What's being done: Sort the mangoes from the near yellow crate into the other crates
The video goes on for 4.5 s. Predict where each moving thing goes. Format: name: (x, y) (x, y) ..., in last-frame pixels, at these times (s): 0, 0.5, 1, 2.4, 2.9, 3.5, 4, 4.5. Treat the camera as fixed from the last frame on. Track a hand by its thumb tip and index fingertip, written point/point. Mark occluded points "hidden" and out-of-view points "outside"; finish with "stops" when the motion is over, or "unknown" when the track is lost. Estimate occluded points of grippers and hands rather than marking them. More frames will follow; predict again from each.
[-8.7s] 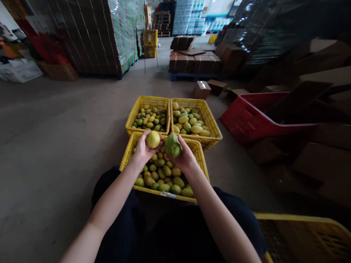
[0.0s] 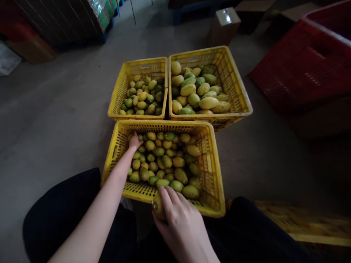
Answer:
large yellow mango: (160, 205) (138, 200) (143, 205) (175, 173) (164, 171) (166, 177) (167, 174) (169, 170)
small pale green mango: hidden (133, 133) (112, 157) (143, 163) (139, 153) (131, 170) (135, 169) (128, 180)
left hand: (143, 141)/(137, 134) (130, 124)/(137, 136) (109, 140)/(112, 144) (151, 168)/(153, 152) (135, 156)/(141, 139) (151, 188)/(139, 157) (143, 183)/(146, 154) (148, 194)/(135, 172)
right hand: (165, 207)/(159, 188) (129, 207)/(137, 189) (137, 198)/(143, 174) (188, 158)/(177, 155) (172, 154)/(167, 156) (174, 160)/(170, 162) (176, 158)/(170, 161) (158, 172)/(171, 147)

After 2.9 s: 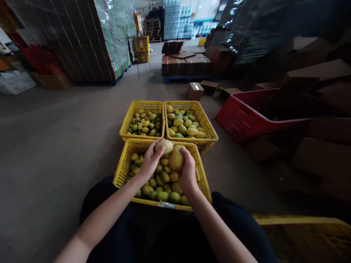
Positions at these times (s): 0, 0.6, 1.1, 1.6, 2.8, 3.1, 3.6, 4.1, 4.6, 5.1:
large yellow mango: (177, 158) (179, 158) (179, 158) (182, 151) (172, 157) (175, 156) (177, 149) (177, 149) (176, 154) (179, 157)
small pale green mango: (165, 147) (163, 152) (165, 153) (164, 155) (157, 150) (159, 147) (160, 146) (163, 142) (162, 147) (165, 153)
left hand: (165, 146)/(164, 141) (174, 159)/(168, 146) (171, 156)/(169, 146) (173, 162)/(170, 148) (155, 140)/(160, 148) (158, 138)/(163, 143) (167, 154)/(160, 140) (158, 142)/(161, 135) (159, 140)/(166, 140) (162, 146)/(167, 142)
right hand: (182, 147)/(177, 151) (184, 147)/(180, 152) (184, 147)/(180, 151) (178, 150)/(182, 142) (174, 149)/(166, 152) (177, 146)/(170, 147) (169, 153)/(181, 142) (179, 146)/(180, 139) (175, 146)/(178, 147) (182, 144)/(178, 145)

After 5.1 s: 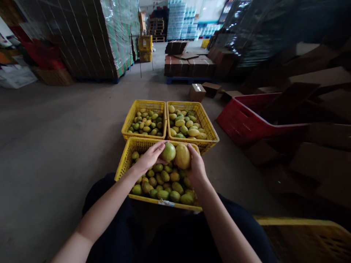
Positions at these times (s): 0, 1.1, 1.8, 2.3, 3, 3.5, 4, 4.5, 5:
large yellow mango: (182, 156) (181, 153) (176, 155) (178, 153) (181, 150) (184, 155) (183, 155) (174, 155) (163, 156)
small pale green mango: (168, 152) (150, 147) (152, 146) (154, 142) (158, 144) (149, 148) (151, 150) (154, 148) hidden
left hand: (166, 145)/(170, 141) (147, 140)/(149, 135) (149, 138)/(152, 134) (150, 135)/(154, 134) (154, 137)/(161, 134) (148, 140)/(150, 139) (151, 142)/(153, 139) (152, 140)/(156, 138) (160, 143)/(164, 143)
right hand: (186, 143)/(182, 144) (187, 143)/(182, 138) (180, 145)/(176, 141) (183, 144)/(177, 140) (187, 140)/(181, 138) (190, 147)/(186, 148) (188, 147)/(185, 147) (177, 142)/(175, 143) (167, 146)/(169, 140)

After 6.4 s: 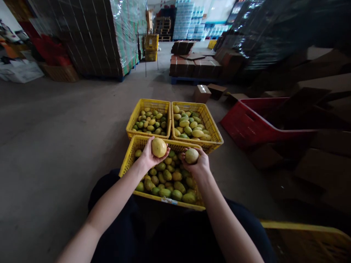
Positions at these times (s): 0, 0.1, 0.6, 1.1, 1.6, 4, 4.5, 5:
large yellow mango: (159, 148) (159, 147) (163, 150) (166, 153) (162, 153) (137, 139) (156, 157) (163, 149)
small pale green mango: (191, 156) (193, 156) (192, 158) (185, 162) (178, 160) hidden hidden hidden
left hand: (155, 136)/(164, 140) (155, 136)/(164, 140) (162, 136)/(170, 143) (169, 140)/(175, 146) (165, 140)/(170, 147) (129, 131)/(133, 128) (155, 152)/(160, 152) unknown
right hand: (193, 148)/(191, 147) (194, 148)/(192, 146) (191, 147)/(191, 148) (183, 150)/(183, 152) (175, 149)/(175, 151) unknown

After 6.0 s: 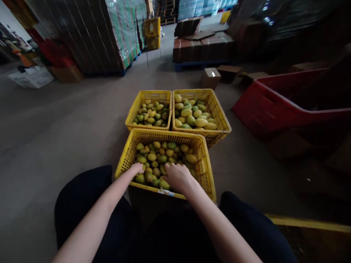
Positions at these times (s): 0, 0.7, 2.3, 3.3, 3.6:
olive green mango: hidden hidden (192, 155) (178, 146) (172, 138)
small yellow mango: hidden hidden hidden (154, 139) (147, 136)
left hand: (148, 172)/(145, 169) (152, 183)/(153, 178) (152, 165)/(151, 164) (147, 131)/(158, 128) (142, 127)/(148, 120)
right hand: (165, 175)/(167, 169) (167, 170)/(170, 165) (194, 142)/(191, 143) (185, 133)/(176, 130) (174, 130)/(174, 125)

